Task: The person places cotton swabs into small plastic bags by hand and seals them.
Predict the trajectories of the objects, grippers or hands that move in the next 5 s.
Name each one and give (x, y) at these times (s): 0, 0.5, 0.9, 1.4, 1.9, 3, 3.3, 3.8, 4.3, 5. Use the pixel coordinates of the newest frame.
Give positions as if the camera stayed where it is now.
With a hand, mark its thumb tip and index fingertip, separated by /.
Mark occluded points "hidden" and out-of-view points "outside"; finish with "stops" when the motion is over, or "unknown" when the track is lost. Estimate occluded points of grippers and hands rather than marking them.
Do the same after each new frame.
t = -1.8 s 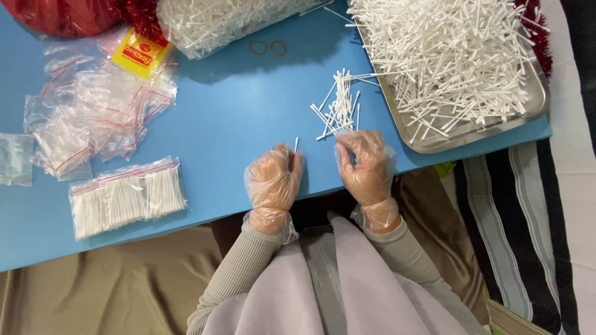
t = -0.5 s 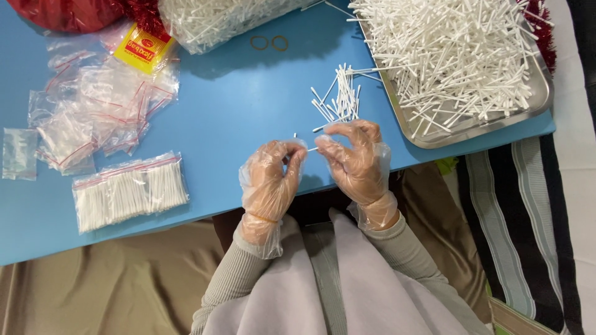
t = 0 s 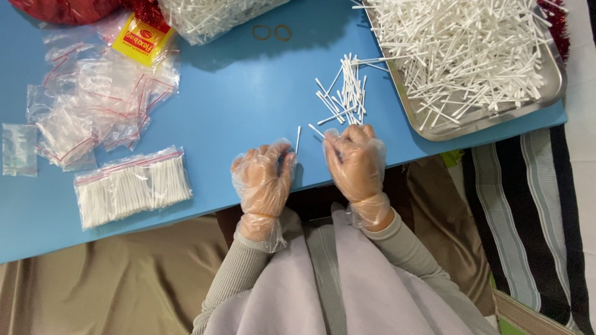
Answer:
white cotton swab: (322, 135) (305, 148) (304, 148) (303, 148) (303, 148) (303, 148) (303, 148) hidden hidden hidden
white cotton swab: (335, 116) (335, 116) (333, 119) (331, 112) (337, 148) (306, 149) stops
white cotton swab: hidden hidden hidden hidden (329, 110) (329, 110) (328, 109) (323, 115) (335, 138) (309, 147)
left hand: (293, 153)/(287, 150) (301, 154)/(299, 152) (320, 129)/(315, 123) (320, 123)/(313, 128) (323, 160)/(319, 168) (299, 145)/(294, 137) (305, 106)/(309, 94) (307, 108)/(300, 111) (321, 150)/(315, 154) (301, 162)/(296, 158)
right hand: (327, 137)/(326, 138) (308, 175)/(305, 143) (346, 124)/(345, 108) (348, 120)/(356, 100) (332, 147)/(335, 138) (330, 126)/(328, 124) (336, 118)/(336, 113) (335, 117)/(338, 115) (318, 142)/(320, 140) (304, 150)/(310, 141)

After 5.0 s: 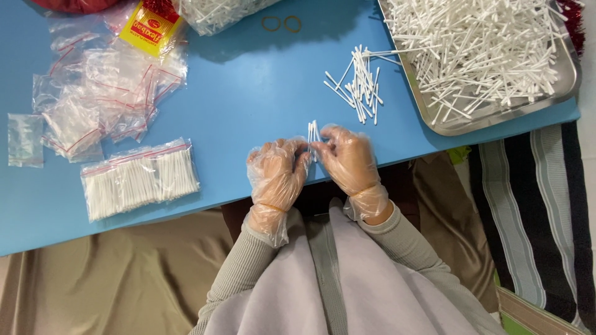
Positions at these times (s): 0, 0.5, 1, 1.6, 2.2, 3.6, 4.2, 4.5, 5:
white cotton swab: (340, 94) (340, 94) (336, 96) (326, 109) (330, 129) (321, 139) hidden hidden hidden
white cotton swab: (338, 86) (338, 86) (338, 86) (338, 86) (338, 86) (330, 101) (320, 132) stops
left hand: (309, 155)/(304, 151) (309, 116)/(309, 116) (326, 89)/(322, 92) (309, 120)/(306, 123) (323, 156)/(320, 151) (301, 141)/(294, 133) (315, 167)/(300, 151) (313, 159)/(299, 150) (365, 149)/(358, 108)
right hand: (312, 143)/(319, 134) (351, 106)/(347, 104) (350, 101)/(350, 97) (357, 94)/(357, 93) (323, 132)/(325, 138) (345, 115)/(348, 122) (326, 145)/(336, 151) (354, 136)/(356, 132) (371, 98)/(383, 78)

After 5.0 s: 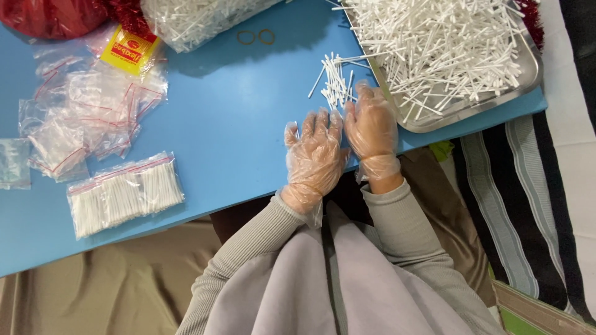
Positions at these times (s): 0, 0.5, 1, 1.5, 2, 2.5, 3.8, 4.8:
white cotton swab: hidden (352, 109) (353, 115) (312, 140) (305, 141) hidden hidden hidden
white cotton swab: hidden hidden hidden hidden hidden (346, 114) (313, 139) hidden
left hand: (345, 153)/(334, 114) (343, 149)/(336, 115) (334, 145)/(323, 120) (296, 167)/(274, 147) (316, 156)/(303, 139) (348, 149)/(340, 119) (287, 151)/(274, 134) (350, 142)/(341, 111)
right hand: (348, 105)/(358, 85) (350, 110)/(358, 110) (350, 116)/(348, 119) (320, 154)/(329, 160) (338, 138)/(341, 141) (351, 108)/(358, 116) (325, 152)/(328, 152) (352, 102)/(362, 104)

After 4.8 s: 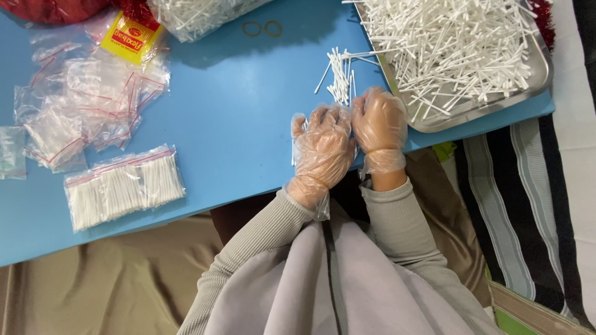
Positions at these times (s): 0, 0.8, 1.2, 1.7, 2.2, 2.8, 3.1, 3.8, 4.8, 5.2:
white cotton swab: (352, 108) (333, 125) (326, 138) (324, 132) (316, 136) (316, 136) (316, 136) (316, 136) hidden hidden
white cotton swab: hidden hidden hidden hidden hidden (355, 99) (365, 96) (322, 133) (290, 136) (291, 136)
left hand: (353, 143)/(346, 111) (343, 126)/(338, 107) (317, 138)/(314, 140) (290, 150)/(286, 143) (319, 148)/(313, 137) (343, 138)/(349, 113) (348, 136)/(341, 112) (303, 146)/(281, 132) (293, 160)/(273, 134) (305, 162)/(278, 130)
right hand: (356, 101)/(365, 104) (343, 138)/(335, 145) (341, 136)/(341, 130) (319, 128)/(320, 125) (353, 113)/(352, 112) (358, 113)/(372, 114) (369, 114)/(371, 115) (330, 144)/(336, 144) (298, 149)/(295, 144) (331, 138)/(327, 131)

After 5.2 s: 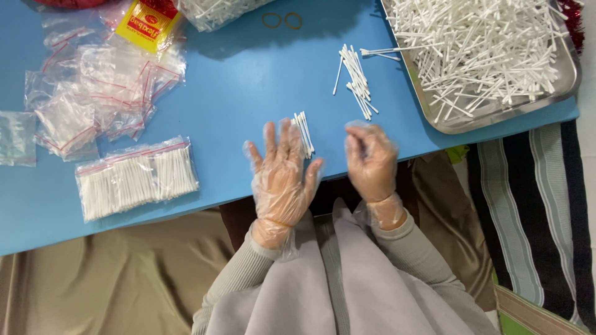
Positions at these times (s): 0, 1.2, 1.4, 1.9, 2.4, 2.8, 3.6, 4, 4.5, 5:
white cotton swab: hidden (341, 78) (335, 88) (354, 100) (383, 131) (360, 147) (305, 138) stops
left hand: (322, 160)/(295, 125) (334, 93)/(328, 100) (328, 104)/(319, 108) (333, 119)/(325, 135) (355, 140)/(354, 149) (324, 148)/(330, 136) (296, 143)/(288, 129) (299, 139)/(290, 122) (299, 138)/(291, 124) (313, 145)/(312, 135)
right hand: (349, 136)/(345, 129) (353, 104)/(349, 81) (355, 107)/(353, 87) (369, 104)/(365, 87) (360, 129)/(362, 132) (346, 140)/(350, 139) (310, 136)/(319, 144) (308, 105)/(317, 106) (322, 122)/(316, 126) (328, 122)/(317, 120)

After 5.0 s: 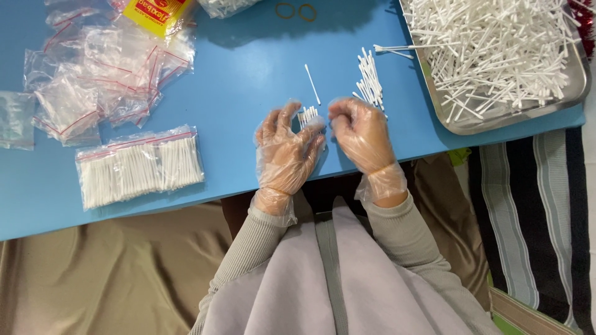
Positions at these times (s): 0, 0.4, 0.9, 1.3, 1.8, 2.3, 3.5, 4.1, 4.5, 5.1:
white cotton swab: (313, 84) (310, 83) (325, 95) (312, 139) (325, 139) (322, 126) hidden hidden hidden hidden
white cotton swab: hidden hidden hidden hidden hidden hidden (367, 114) (372, 111) (346, 119) hidden
left hand: (320, 138)/(320, 128) (319, 137)/(317, 124) (312, 128)/(302, 106) (309, 141)/(302, 123) (320, 147)/(318, 146) (299, 142)/(290, 130) (339, 110)/(339, 113) (348, 119)/(338, 123) (312, 138)/(314, 127) (324, 126)/(322, 111)
right hand: (338, 115)/(326, 113) (320, 92)/(328, 90) (329, 108)/(327, 120) (326, 141)/(328, 143) (322, 138)/(322, 133) (319, 119)/(322, 118) (369, 112)/(375, 109) (377, 113)/(378, 103) (341, 124)/(338, 124) (364, 112)/(361, 110)

